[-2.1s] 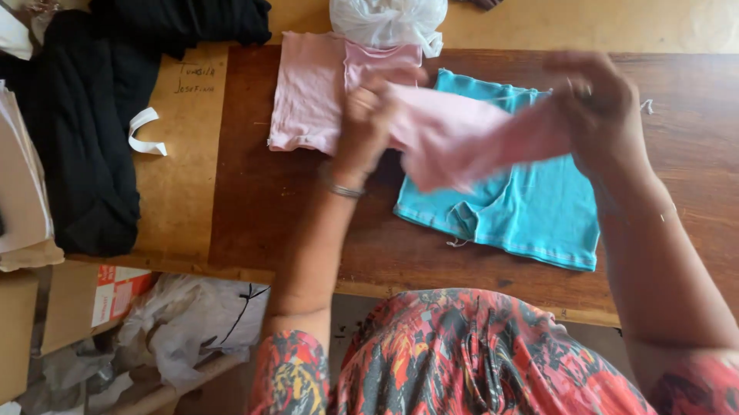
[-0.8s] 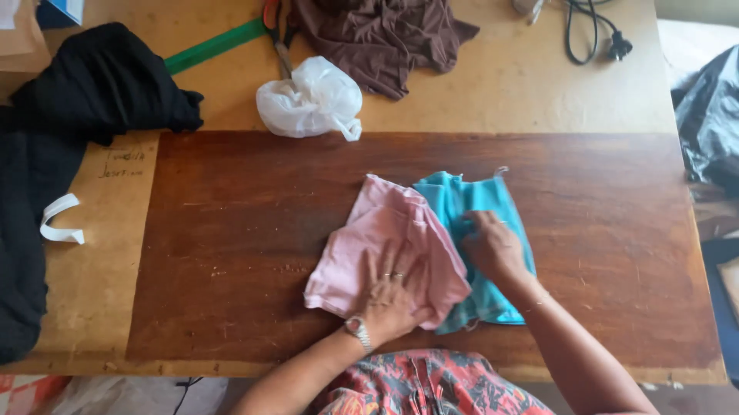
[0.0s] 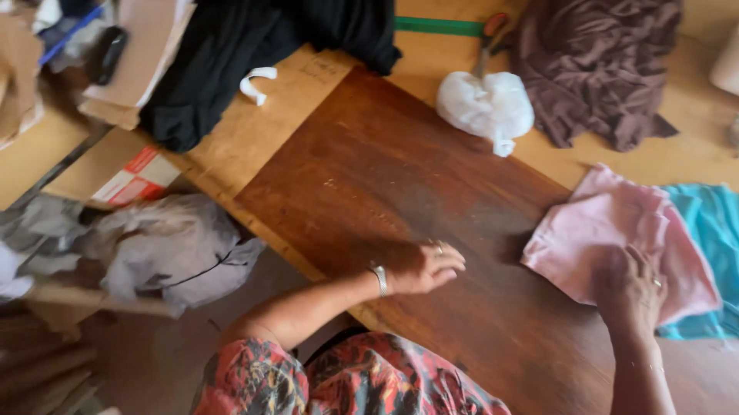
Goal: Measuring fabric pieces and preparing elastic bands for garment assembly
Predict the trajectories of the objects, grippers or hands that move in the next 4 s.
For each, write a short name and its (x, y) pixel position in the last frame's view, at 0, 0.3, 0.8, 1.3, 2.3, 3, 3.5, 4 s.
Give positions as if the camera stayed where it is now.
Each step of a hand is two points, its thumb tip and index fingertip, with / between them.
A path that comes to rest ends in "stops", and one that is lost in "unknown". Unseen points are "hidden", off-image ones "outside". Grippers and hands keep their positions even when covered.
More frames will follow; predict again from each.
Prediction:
pink shorts: (618, 244) (598, 254) (598, 254) (598, 254) (598, 254) (598, 254) hidden hidden
green ruler: (436, 25) (436, 25) (436, 25) (447, 41) (410, 219) (419, 290) (392, 293) (398, 260)
left hand: (456, 273)/(463, 269) (416, 181)/(421, 168) (445, 70)/(442, 42) (422, 65)/(433, 31) (443, 235)/(466, 243) (312, 218)/(321, 208) (315, 249)/(314, 215) (115, 162)/(110, 158)
right hand: (600, 267)/(615, 249) (505, 287)/(509, 273) (473, 289)/(486, 277) (470, 293)/(487, 279) (503, 339)/(503, 320) (524, 344)/(550, 353) unknown

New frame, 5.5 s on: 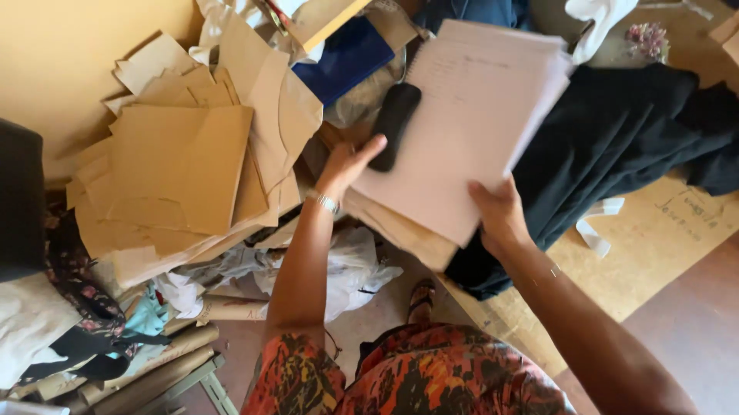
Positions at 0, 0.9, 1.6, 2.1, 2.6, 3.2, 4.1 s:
stack of notebook and papers: (462, 133) (407, 64) stops
black glasses case: (393, 124) (334, 62) stops
bundle of black elastic-waist shorts: outside outside outside outside outside outside (634, 261)
large black shorts piece: (577, 150) (490, 183) (481, 199) (524, 193) stops
left hand: (386, 138)/(375, 155) (367, 105)/(330, 77) (412, 188)/(412, 176) (502, 304)/(499, 298) (534, 333)/(532, 332) (548, 335)/(549, 334) (567, 238)/(587, 237)
right hand: (465, 181)/(486, 161) (475, 213)/(486, 205) (530, 294)/(524, 283) (633, 313)/(639, 302) outside outside (574, 302)/(640, 257)

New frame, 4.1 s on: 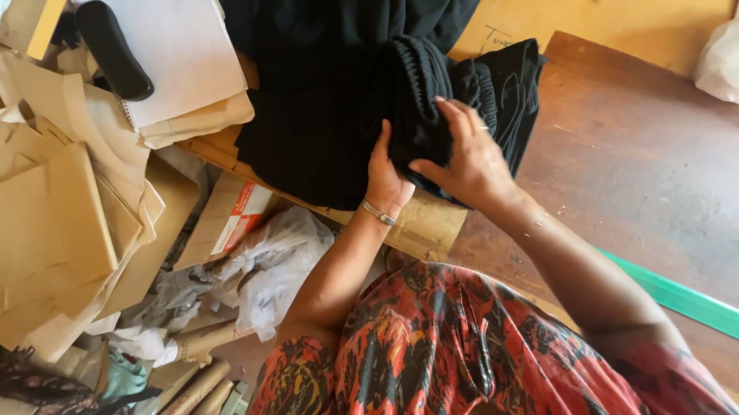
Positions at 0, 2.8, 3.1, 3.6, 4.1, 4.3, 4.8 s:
bundle of black elastic-waist shorts: (456, 110) (650, 115) (670, 38) (624, 86) outside outside outside
small black elastic-waist shorts: hidden hidden hidden hidden (552, 165) (552, 165) (567, 147)
left hand: (389, 116)/(411, 108) (632, 4)/outside (679, 151)/(645, 127) outside outside (563, 16)/(580, 1) (537, 146)/(536, 142)
right hand: (413, 169)/(436, 101) outside (663, 192)/(709, 114) (726, 60)/outside outside (615, 89)/(643, 50) (592, 171)/(608, 161)

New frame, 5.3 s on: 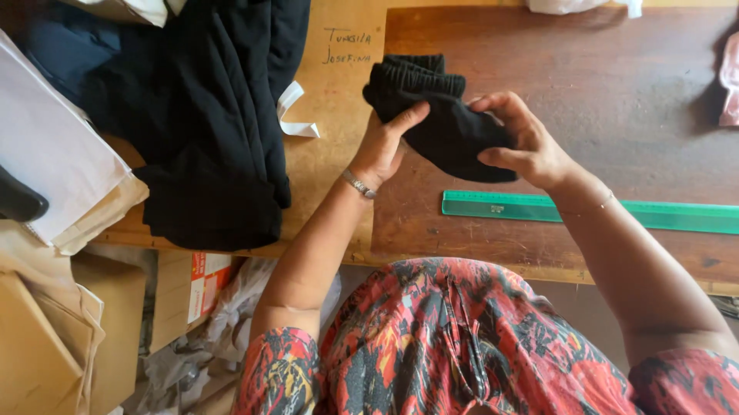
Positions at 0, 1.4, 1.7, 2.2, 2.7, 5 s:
large black shorts piece: (214, 133) (205, 125) (191, 135) (457, 127) (420, 188) (314, 158)
left hand: (436, 99)/(426, 87) (216, 116)/(212, 121) (77, 112)/(79, 105) (421, 236)/(421, 206) (337, 164)/(340, 147) unknown
right hand: (478, 158)/(479, 102) (432, 145)/(419, 131) (451, 214)/(439, 201) (432, 132)/(395, 142) (475, 106)/(463, 102) (443, 90)/(439, 76)

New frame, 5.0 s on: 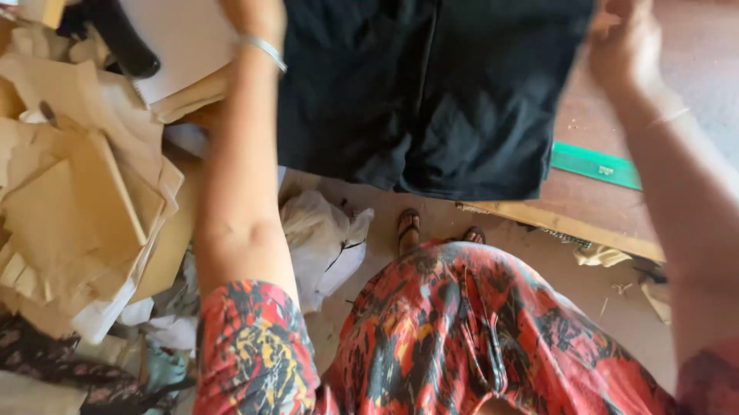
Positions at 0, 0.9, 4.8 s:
large black shorts piece: (421, 98) (420, 92) outside
right hand: (593, 44)/(596, 27) (443, 32)/(445, 18) outside

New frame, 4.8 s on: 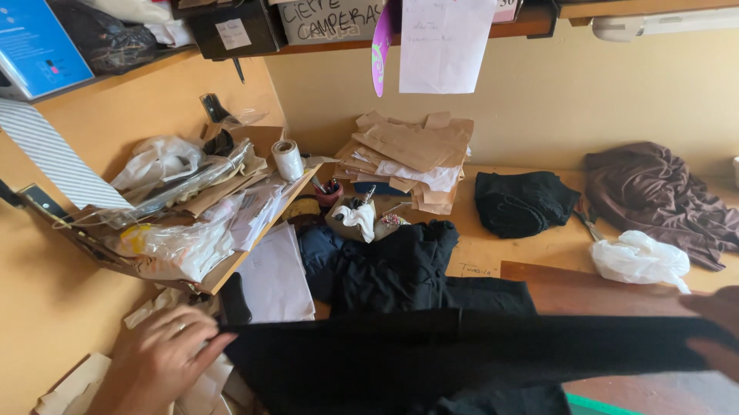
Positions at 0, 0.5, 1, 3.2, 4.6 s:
large black shorts piece: (450, 352) (424, 358) (429, 353) outside outside
left hand: (231, 334)/(216, 337) (279, 276)/(255, 281) (422, 352)/(420, 321) unknown
right hand: (698, 338)/(688, 297) (586, 306)/(574, 286) (474, 376)/(472, 342) outside (636, 300)/(634, 280)

